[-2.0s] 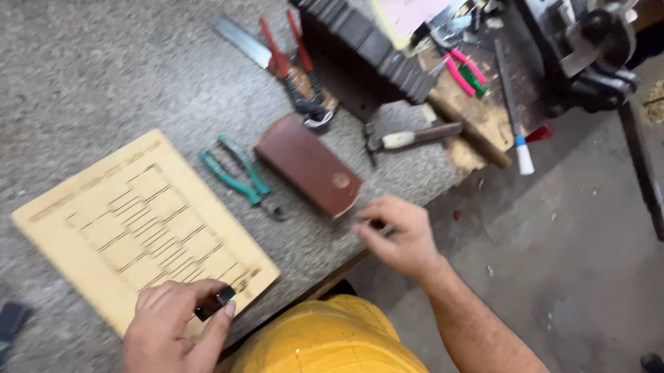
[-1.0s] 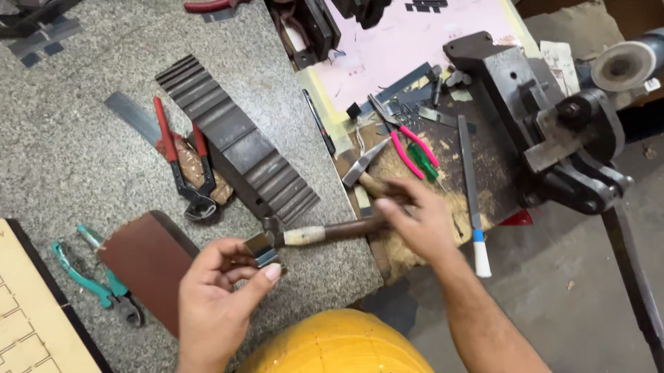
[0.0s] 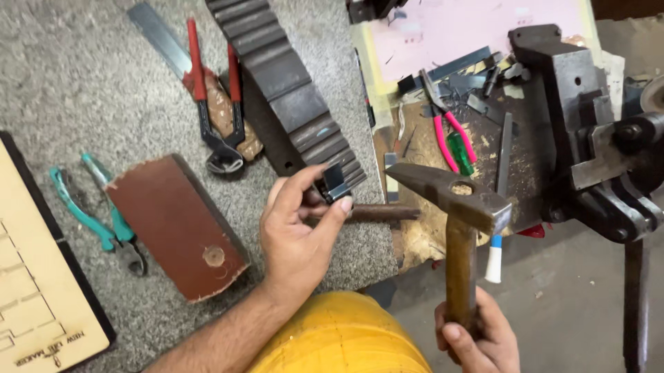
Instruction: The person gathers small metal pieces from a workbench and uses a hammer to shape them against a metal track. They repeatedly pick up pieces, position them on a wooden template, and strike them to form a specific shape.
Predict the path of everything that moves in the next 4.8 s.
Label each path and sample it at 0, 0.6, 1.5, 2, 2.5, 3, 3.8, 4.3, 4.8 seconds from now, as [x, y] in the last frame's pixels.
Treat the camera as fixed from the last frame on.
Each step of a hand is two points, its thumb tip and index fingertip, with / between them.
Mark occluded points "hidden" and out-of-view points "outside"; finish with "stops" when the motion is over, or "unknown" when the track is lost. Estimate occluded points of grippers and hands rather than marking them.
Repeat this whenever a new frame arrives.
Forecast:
small bent steel strip: [333, 183] [326, 181] [323, 182] [324, 182] [326, 180] [324, 187] [41, 372] outside outside
large cross-peen hammer with wooden handle: [462, 249] [425, 258] [424, 259] [461, 277] [423, 263] [457, 273] [312, 260] [321, 268] [321, 268]
reddish-brown block: [176, 228] [176, 228] [176, 228] [176, 228] [176, 228] [176, 228] [176, 228] [85, 156] [78, 160]
left hand: [345, 205]/[325, 172] [341, 200]/[321, 168] [338, 200]/[319, 168] [340, 198]/[320, 170] [343, 201]/[324, 169] [337, 209]/[319, 178] outside/[12, 360] outside outside
right hand: [454, 328]/[460, 283] [439, 340]/[466, 300] [440, 341]/[462, 304] [445, 336]/[453, 308] [441, 339]/[459, 302] [446, 350]/[464, 314] [334, 319]/[326, 286] [125, 266]/[84, 238] outside

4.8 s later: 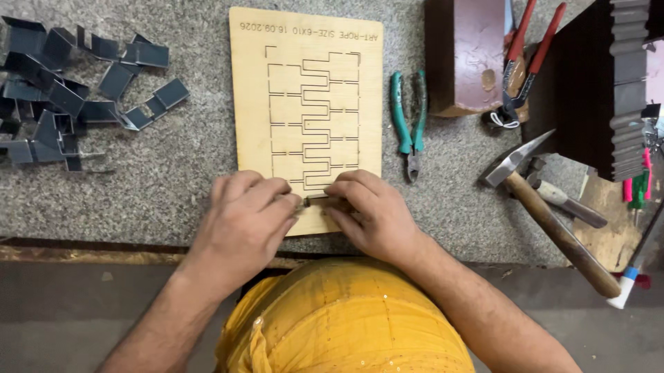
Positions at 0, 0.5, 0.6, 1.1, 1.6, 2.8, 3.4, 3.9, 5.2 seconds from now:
small bent steel strip: [308, 202] [306, 204] [305, 201] [306, 198] [304, 193] [464, 155] [577, 91] [589, 92] [578, 79]
large cross-peen hammer with wooden handle: [550, 221] [550, 221] [550, 221] [550, 221] [550, 221] [536, 214] [537, 266] outside [663, 116]
left hand: [293, 219]/[295, 200] [285, 214]/[293, 210] [281, 216]/[292, 210] [283, 211]/[294, 206] [283, 210]/[291, 201] [460, 157]/[450, 171] [570, 95]/[555, 114] [581, 92]/[567, 116] [580, 87]/[560, 110]
right hand: [333, 212]/[333, 191] [332, 207]/[326, 197] [331, 207]/[325, 198] [330, 204]/[326, 195] [330, 201]/[325, 191] [516, 237]/[549, 212] [570, 285]/[586, 261] outside outside

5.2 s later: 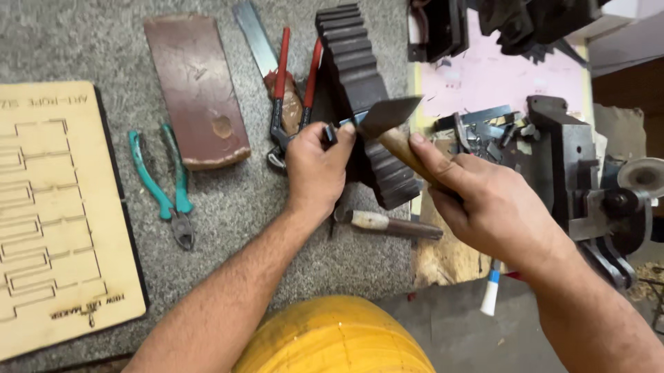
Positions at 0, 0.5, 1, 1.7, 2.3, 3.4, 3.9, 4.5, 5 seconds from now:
small bent steel strip: [345, 125] [315, 144] [113, 311] outside [21, 329] [25, 323] [27, 324] [28, 316] [71, 309]
large cross-peen hammer with wooden handle: [413, 153] [401, 263] [291, 284] [314, 282] [314, 282] [314, 282] [314, 282] [314, 282] [304, 277]
left hand: [350, 133]/[341, 157] [306, 156]/[302, 173] [100, 320]/[101, 331] outside outside outside outside/[0, 337] outside/[15, 310] [82, 320]/[80, 297]
right hand: [436, 199]/[416, 138] [400, 294]/[403, 248] [300, 311]/[293, 279] [74, 319]/[59, 305] [68, 319]/[49, 311] [75, 318]/[54, 308] [70, 318]/[55, 309] [57, 320]/[31, 312] [251, 278]/[261, 262]

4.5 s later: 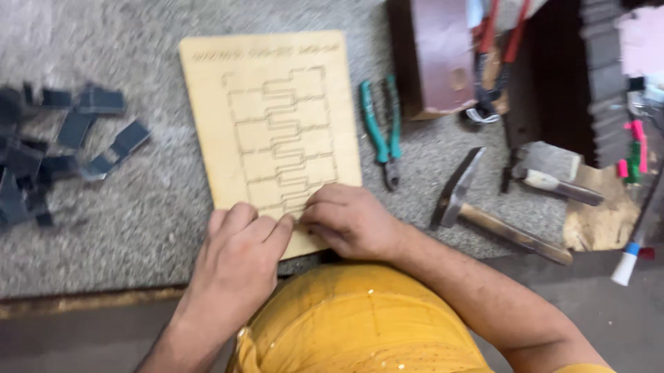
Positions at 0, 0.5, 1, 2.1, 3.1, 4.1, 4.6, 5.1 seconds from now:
small bent steel strip: [298, 223] [344, 222] [466, 191] [577, 155] [575, 155] [357, 203] [325, 218] [307, 219]
large cross-peen hammer with wooden handle: [500, 228] [488, 230] [466, 244] [624, 254] [613, 242] [481, 235] [493, 224] [493, 224]
left hand: [274, 245]/[291, 217] [348, 232]/[351, 213] [467, 211]/[462, 185] [582, 172]/[580, 143] [581, 172]/[581, 144] [353, 215]/[358, 197] [303, 231]/[314, 222] [282, 235]/[293, 228]
right hand: [311, 230]/[303, 220] [455, 222]/[467, 210] [486, 268]/[498, 246] [612, 305]/outside [611, 296]/[663, 263] [523, 265]/[520, 244] [431, 262]/[436, 238] [331, 223]/[329, 208]

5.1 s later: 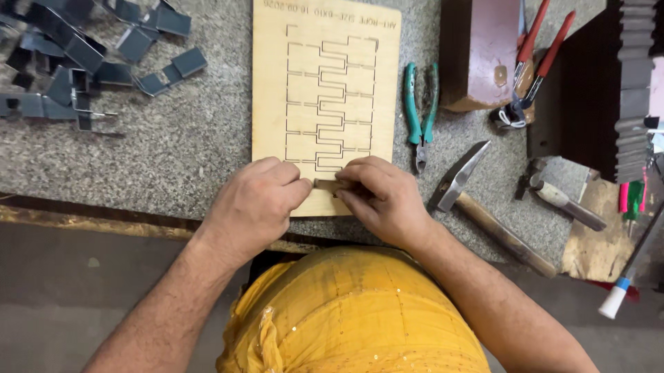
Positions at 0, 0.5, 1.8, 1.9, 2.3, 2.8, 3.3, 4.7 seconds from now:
small bent steel strip: [317, 184] [318, 186] [319, 183] [320, 183] [320, 183] [317, 186] [316, 185] [539, 164]
large cross-peen hammer with wooden handle: [493, 225] [493, 225] [493, 225] [493, 225] [493, 225] [493, 225] [493, 225] [474, 245]
left hand: [291, 195]/[303, 190] [296, 200]/[308, 190] [297, 201]/[312, 186] [299, 199]/[312, 186] [302, 197]/[312, 186] [298, 202]/[300, 159] [298, 199]/[301, 159] [529, 150]/[539, 132]
right hand: [340, 193]/[341, 176] [342, 193]/[339, 182] [343, 193]/[338, 181] [343, 192]/[338, 181] [343, 191]/[339, 181] [348, 195]/[342, 184] [347, 193]/[342, 183] [519, 285]/[530, 267]

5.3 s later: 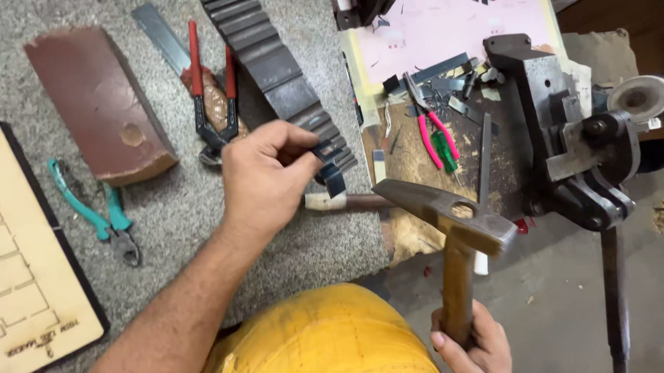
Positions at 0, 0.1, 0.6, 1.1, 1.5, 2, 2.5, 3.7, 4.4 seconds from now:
small bent steel strip: [327, 169] [331, 160] [335, 152] [335, 155] [336, 151] [339, 150] [340, 150] outside outside
large cross-peen hammer with wooden handle: [459, 264] [456, 256] [428, 229] [429, 231] [433, 237] [447, 255] [420, 232] [232, 276] [116, 325]
left hand: [315, 152]/[316, 138] [319, 149]/[321, 136] [321, 142]/[321, 135] [321, 143]/[322, 136] [323, 142]/[323, 135] [324, 141]/[324, 137] [324, 145]/[325, 137] outside outside
right hand: [436, 333]/[447, 291] [437, 326]/[457, 279] [435, 308]/[464, 261] [439, 307]/[462, 268] [442, 308]/[462, 271] [435, 307]/[450, 265] [434, 303]/[461, 261] [281, 303]/[258, 278] outside

